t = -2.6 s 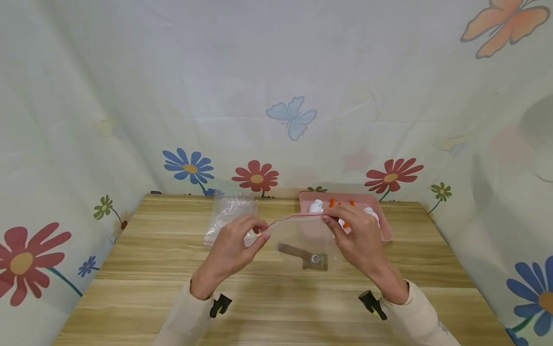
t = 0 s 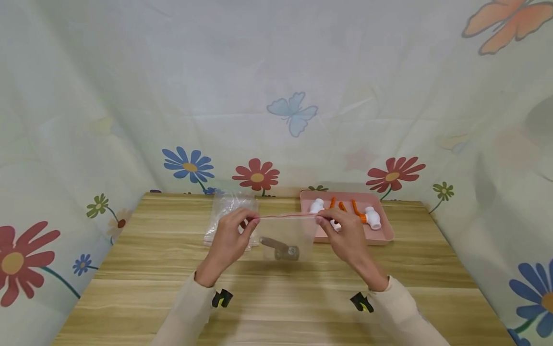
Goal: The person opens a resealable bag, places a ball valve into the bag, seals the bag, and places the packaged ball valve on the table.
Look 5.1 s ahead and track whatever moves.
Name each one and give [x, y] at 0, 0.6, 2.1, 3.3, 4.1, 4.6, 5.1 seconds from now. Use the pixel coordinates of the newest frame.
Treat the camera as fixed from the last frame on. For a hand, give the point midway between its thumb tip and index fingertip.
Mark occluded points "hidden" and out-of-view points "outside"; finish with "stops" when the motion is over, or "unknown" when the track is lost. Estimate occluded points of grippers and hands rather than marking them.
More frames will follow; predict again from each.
clear zip bag containing a gray metal valve: [286, 239] [282, 232] [282, 219] [281, 218] stops
left hand: [265, 218] [265, 212] [263, 192] [266, 195] [270, 194] [271, 200] [271, 213]
right hand: [319, 217] [315, 208] [303, 184] [302, 190] [301, 187] [300, 194] [301, 208]

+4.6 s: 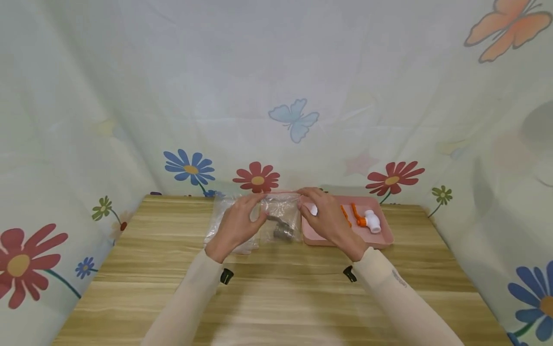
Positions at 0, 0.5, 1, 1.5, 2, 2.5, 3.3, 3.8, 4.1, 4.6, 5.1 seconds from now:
clear resealable plastic bag: [223, 215] [223, 215] [223, 215] [223, 215] [223, 215] [223, 215] [240, 227] [239, 223] [238, 223] [241, 233] [251, 244]
left hand: [272, 203] [271, 217] [263, 224] [255, 230] [246, 233] [243, 234] [239, 236] [236, 234] [240, 228] [245, 221] [252, 220]
right hand: [301, 198] [302, 212] [305, 226] [301, 241] [296, 252] [290, 262] [288, 263] [288, 263] [288, 261] [290, 256] [290, 247]

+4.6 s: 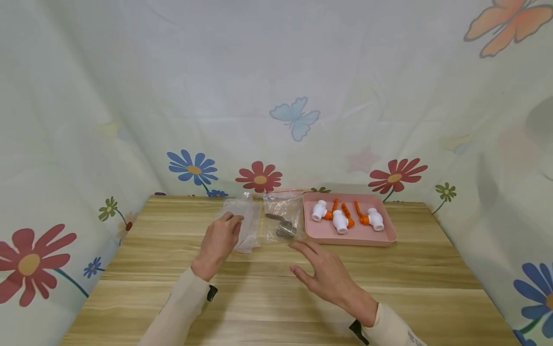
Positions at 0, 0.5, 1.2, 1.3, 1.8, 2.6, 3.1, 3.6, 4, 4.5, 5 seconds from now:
clear resealable plastic bag: [244, 220] [254, 220] [273, 218] [278, 219] [289, 216] [286, 217] [294, 221] [297, 225] [298, 228] [295, 240] [290, 248]
left hand: [248, 220] [255, 218] [273, 216] [276, 216] [288, 221] [296, 231] [286, 232] [278, 234] stops
right hand: [293, 254] [293, 244] [290, 233] [290, 233] [294, 230] [306, 228] [315, 229] [325, 230] [325, 233] [315, 235] [312, 236]

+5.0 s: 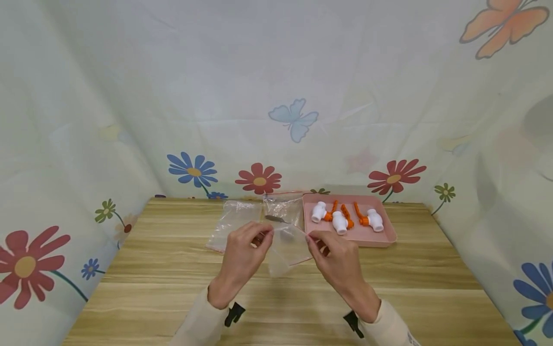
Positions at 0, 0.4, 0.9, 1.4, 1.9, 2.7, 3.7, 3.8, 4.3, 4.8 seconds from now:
clear resealable plastic bag: [286, 249] [282, 255] [275, 256] stops
right hand: [311, 237] [308, 238] [313, 228] [323, 217] [335, 206] [343, 199] [347, 205] stops

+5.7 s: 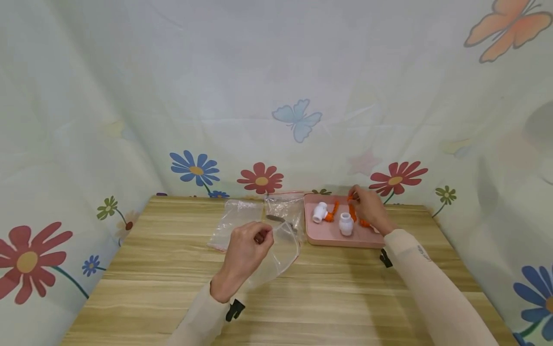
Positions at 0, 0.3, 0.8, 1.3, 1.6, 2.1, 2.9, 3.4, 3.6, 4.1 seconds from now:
white ball valve with orange handle: [348, 220] [347, 215] [341, 211] [330, 212] [327, 213] [324, 219] [305, 235] [299, 240] [296, 245] [291, 252]
right hand: [351, 198] [351, 192] [347, 190] [339, 191] [336, 191] [337, 196] [321, 209] [310, 217] [307, 222] [299, 230]

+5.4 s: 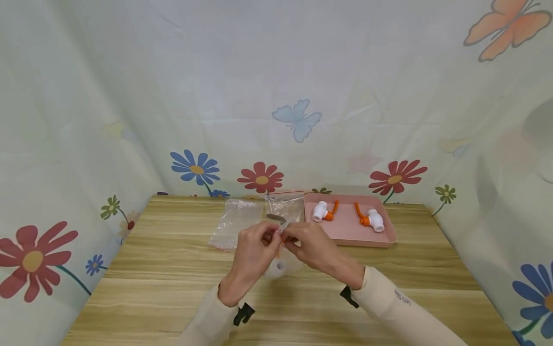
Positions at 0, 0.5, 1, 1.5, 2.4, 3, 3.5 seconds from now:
clear resealable plastic bag: [278, 259] [280, 256] [281, 245] [282, 245] [295, 246] [296, 245] [294, 251]
white ball valve with orange handle: [278, 263] [279, 262] [273, 259] [273, 258] [301, 260] [299, 259] [298, 266]
left hand: [284, 230] [279, 225] [273, 219] [274, 219] [273, 220] [292, 222] [301, 225]
right hand: [285, 242] [294, 240] [305, 240] [301, 237] [312, 223] [311, 222] [306, 228]

